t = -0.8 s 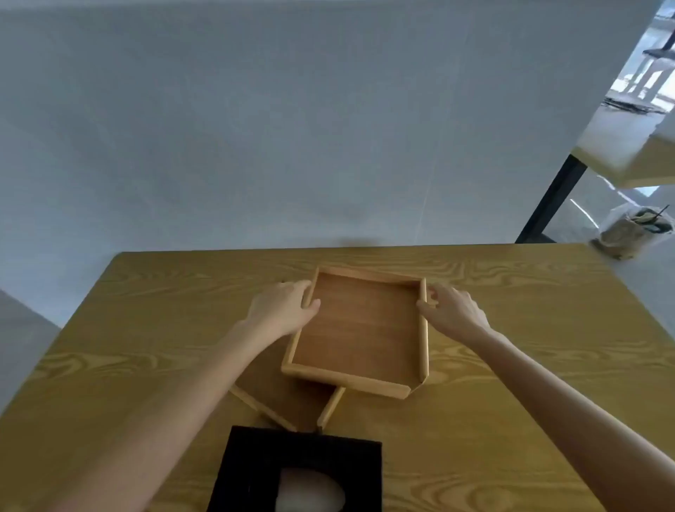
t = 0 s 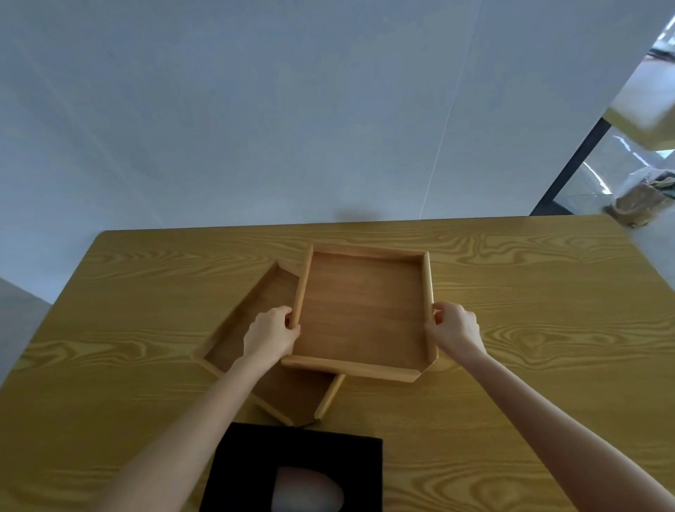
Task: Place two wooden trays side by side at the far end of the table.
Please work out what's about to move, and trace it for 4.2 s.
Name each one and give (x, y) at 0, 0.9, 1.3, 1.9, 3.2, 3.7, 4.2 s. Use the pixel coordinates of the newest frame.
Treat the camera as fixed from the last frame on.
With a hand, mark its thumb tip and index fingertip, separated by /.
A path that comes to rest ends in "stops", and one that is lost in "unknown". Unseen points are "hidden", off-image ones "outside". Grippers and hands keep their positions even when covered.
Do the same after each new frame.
square wooden tray: (363, 312) (374, 259) (372, 258) (373, 256) (372, 263) stops
square wooden tray: (274, 346) (274, 346) (274, 346) (284, 342) (231, 309) (228, 307) (252, 285)
left hand: (301, 322)/(289, 304) (322, 263)/(314, 257) (321, 270)/(310, 263) (359, 344)/(344, 322) (259, 339)/(268, 326) (226, 357)/(236, 344) (222, 327)/(237, 317)
right hand: (432, 320)/(433, 305) (434, 252)/(430, 249) (383, 263)/(384, 242) (367, 293)/(362, 285) (351, 312)/(336, 294) (286, 331)/(273, 319) (288, 325)/(278, 317)

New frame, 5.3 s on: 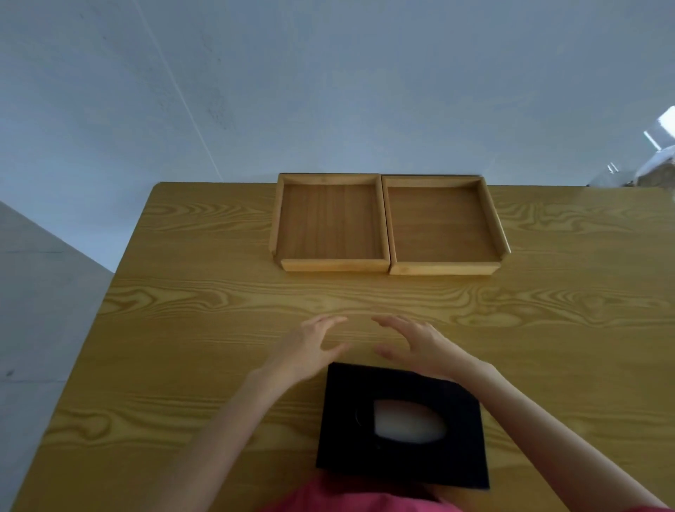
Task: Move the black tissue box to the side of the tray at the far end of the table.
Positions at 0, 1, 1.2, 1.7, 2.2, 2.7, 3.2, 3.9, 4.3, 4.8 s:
black tissue box: (403, 424) (354, 344) (352, 343) (353, 342) (324, 336) (221, 294) (194, 263) (195, 260) (190, 230) (189, 190)
left hand: (355, 343)/(351, 315) (316, 321)/(303, 293) (313, 320)/(296, 291) (301, 354)/(288, 336) (260, 352)/(245, 330) (154, 314)/(155, 295) (130, 271)/(133, 254) (185, 281)/(176, 262) (182, 248)/(175, 231) (187, 211)/(173, 185)
right hand: (373, 351)/(368, 315) (342, 323)/(329, 292) (340, 320)/(331, 287) (410, 337)/(410, 328) (370, 338)/(369, 330) (262, 293)/(278, 277) (226, 266)/(249, 251) (222, 289)/(224, 250) (216, 252)/(217, 218) (211, 208)/(213, 178)

